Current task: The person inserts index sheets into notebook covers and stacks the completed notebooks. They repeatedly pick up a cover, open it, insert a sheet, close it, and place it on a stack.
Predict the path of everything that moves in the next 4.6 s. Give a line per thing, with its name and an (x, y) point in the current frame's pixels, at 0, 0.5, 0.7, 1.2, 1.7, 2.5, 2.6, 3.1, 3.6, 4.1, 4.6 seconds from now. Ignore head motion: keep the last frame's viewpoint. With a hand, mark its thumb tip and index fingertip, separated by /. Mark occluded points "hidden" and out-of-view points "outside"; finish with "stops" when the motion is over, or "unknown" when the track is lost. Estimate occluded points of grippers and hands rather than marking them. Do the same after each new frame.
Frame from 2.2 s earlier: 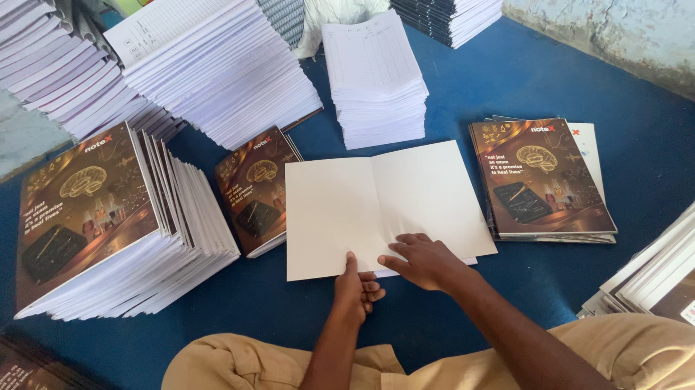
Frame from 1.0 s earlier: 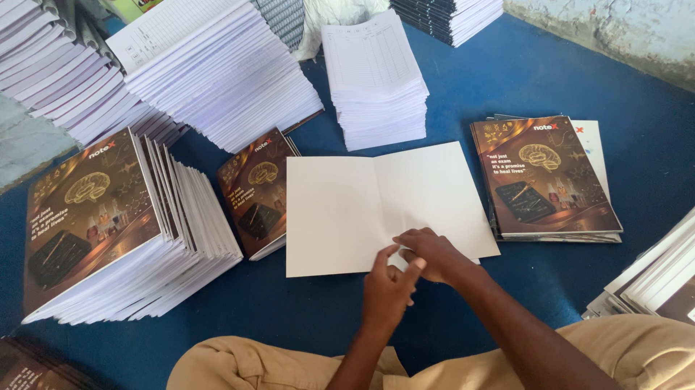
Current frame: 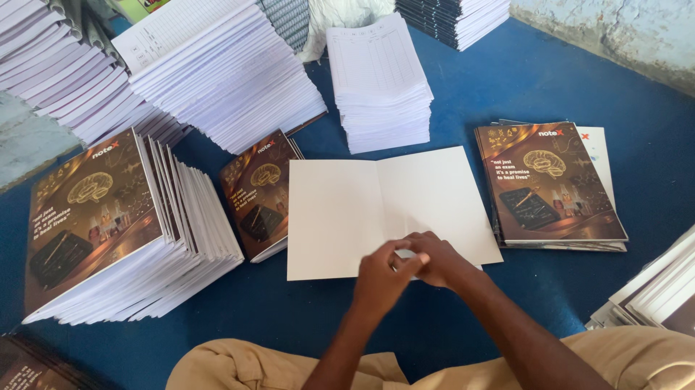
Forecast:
bundle of white index sheets: (376, 60) (376, 60) (376, 60) (376, 60) (376, 60) (367, 63) (368, 61) (375, 59) (375, 67) (379, 76) (377, 77)
left hand: (426, 259)/(409, 245) (369, 192)/(369, 194) (356, 170)/(358, 173) (347, 145)/(350, 150) (336, 103)/(331, 111) (335, 96)/(322, 99) (337, 92)/(325, 96) (352, 89)/(351, 92) (356, 102)/(354, 99) (367, 108)/(365, 115) (369, 121)/(367, 119)

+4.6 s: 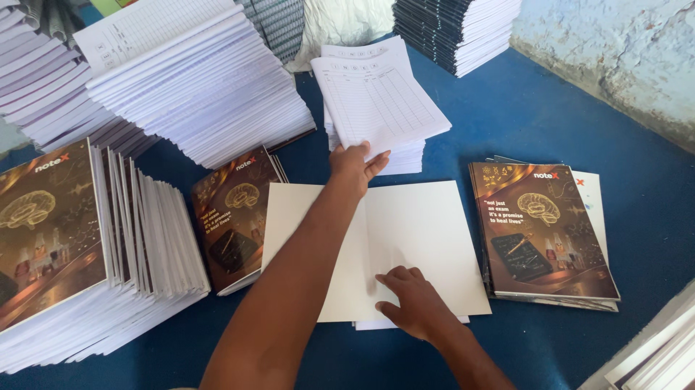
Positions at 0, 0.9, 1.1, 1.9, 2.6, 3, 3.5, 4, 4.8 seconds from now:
bundle of white index sheets: (380, 100) (392, 168) (398, 187) (402, 219) (418, 237) (420, 243) (430, 246) stops
left hand: (365, 145)/(363, 140) (364, 229)/(368, 223) (368, 248)/(373, 241) (375, 277)/(378, 271) (388, 287)/(387, 277) (386, 287)/(388, 289) (284, 275)/(270, 258) (283, 275)/(275, 266) (276, 273)/(270, 261)
right hand: (380, 307)/(380, 277) (380, 307)/(380, 277) (382, 302)/(381, 279) (442, 263)/(443, 252) (442, 251)/(450, 247) (446, 261)/(454, 247) (454, 266)/(461, 247) (460, 266)/(468, 249) (457, 269)/(467, 249)

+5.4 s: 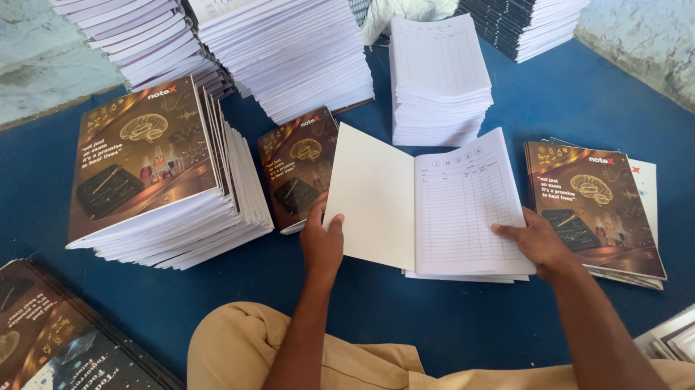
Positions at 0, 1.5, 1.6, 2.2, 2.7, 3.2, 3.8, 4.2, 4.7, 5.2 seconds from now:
brown noteX notebook cover with white inside: (414, 210) (420, 190) (429, 180) (463, 194) (462, 193) (461, 191) (460, 194) (453, 195) (451, 186) (464, 181)
bundle of white index sheets: (470, 207) (470, 203) (472, 203) hidden hidden hidden hidden hidden hidden (465, 93)
left hand: (340, 216)/(333, 204) (419, 254)/(409, 223) (420, 252)/(413, 221) (417, 270)/(421, 232) (396, 267)/(421, 237) (395, 263)/(420, 232) (401, 253)/(418, 234) (399, 235)/(401, 222) (394, 223)/(399, 214) (400, 219)/(401, 206)
right hand: (494, 228)/(500, 212) (492, 224)/(498, 207) (490, 223)/(497, 208) (505, 212)/(491, 214) (505, 217)/(494, 218) (497, 221)/(493, 209) (501, 230)/(500, 218) (486, 229)/(485, 216) (495, 222)/(500, 211) (506, 223)/(512, 208)

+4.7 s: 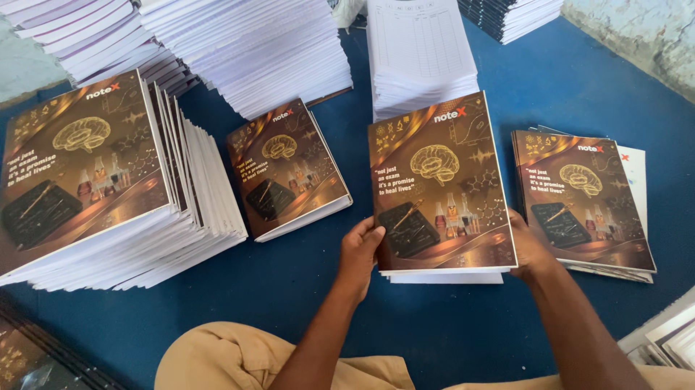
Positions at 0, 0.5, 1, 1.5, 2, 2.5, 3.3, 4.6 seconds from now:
brown noteX notebook cover with white inside: (441, 186) (455, 182) (470, 212) (472, 221) stops
bundle of white index sheets: hidden (455, 86) (487, 137) (496, 160) (498, 161) (496, 158) (491, 155) (497, 155)
left hand: (382, 229)/(386, 218) (388, 227)/(389, 212) (390, 235)/(395, 214) (401, 235)/(399, 213) stops
right hand: (487, 223)/(491, 210) (499, 224)/(504, 206) (497, 232)/(491, 218) (509, 249)/(504, 224) (498, 233)/(495, 226) (505, 232)/(503, 226) (499, 234)/(495, 220) (501, 228)/(498, 222)

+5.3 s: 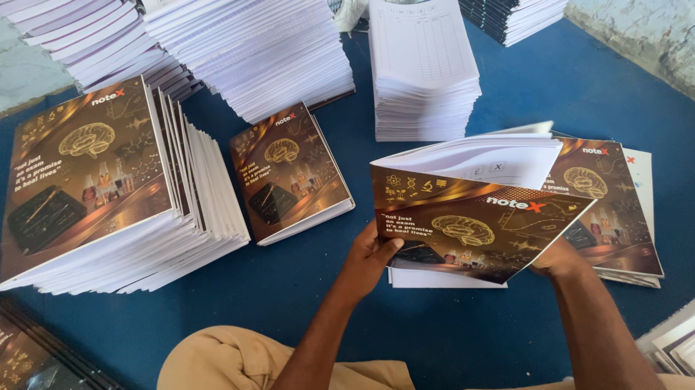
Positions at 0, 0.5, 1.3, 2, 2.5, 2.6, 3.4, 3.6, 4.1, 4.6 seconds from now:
brown noteX notebook cover with white inside: (472, 223) (462, 212) (425, 187) (429, 196) (431, 201) (430, 201) (408, 192) (411, 186) (404, 188) (386, 186)
bundle of white index sheets: (491, 160) (482, 146) hidden hidden hidden hidden hidden hidden hidden hidden
left hand: (401, 241)/(404, 218) (398, 235)/(399, 214) (386, 226)/(384, 207) (385, 224)/(391, 207) (396, 237)/(391, 216) (394, 236)/(390, 217) (374, 227)/(374, 210) (368, 224)/(377, 212) (380, 240)/(390, 237) (372, 242)/(381, 238)
right hand: (522, 244)/(501, 224) (515, 202)/(496, 201) (467, 216)/(469, 203) (470, 210)/(473, 192) (468, 211)/(470, 197) (468, 211)/(471, 197) (451, 230)/(445, 214) (455, 228)/(448, 212) (444, 228)/(437, 215) (442, 220)/(437, 213)

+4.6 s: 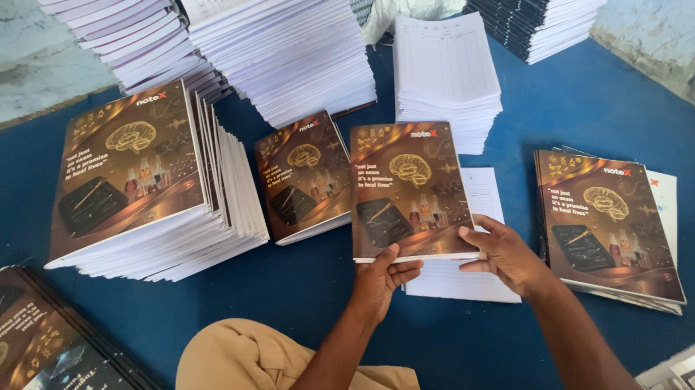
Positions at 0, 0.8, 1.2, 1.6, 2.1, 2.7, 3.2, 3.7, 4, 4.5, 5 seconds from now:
brown noteX notebook cover with white inside: (410, 192) (369, 192) (333, 182) (306, 170) stops
left hand: (394, 246)/(402, 242) (355, 241)/(359, 234) (328, 229)/(332, 225) (305, 212)/(310, 213) (300, 215)/(303, 218) (303, 213)/(305, 225) (298, 213)/(312, 237) (377, 231)/(377, 232) (416, 256)/(410, 234) (428, 275)/(416, 239) (427, 275)/(415, 240)
right hand: (464, 228)/(458, 221) (472, 236)/(476, 234) (474, 241)/(483, 232) (470, 245)/(478, 231) (468, 246)/(476, 231) (465, 248)/(473, 231) (465, 246)/(474, 231) (467, 244)/(476, 229) (467, 245)/(476, 229) (468, 245)/(475, 228) (478, 233)/(487, 211)

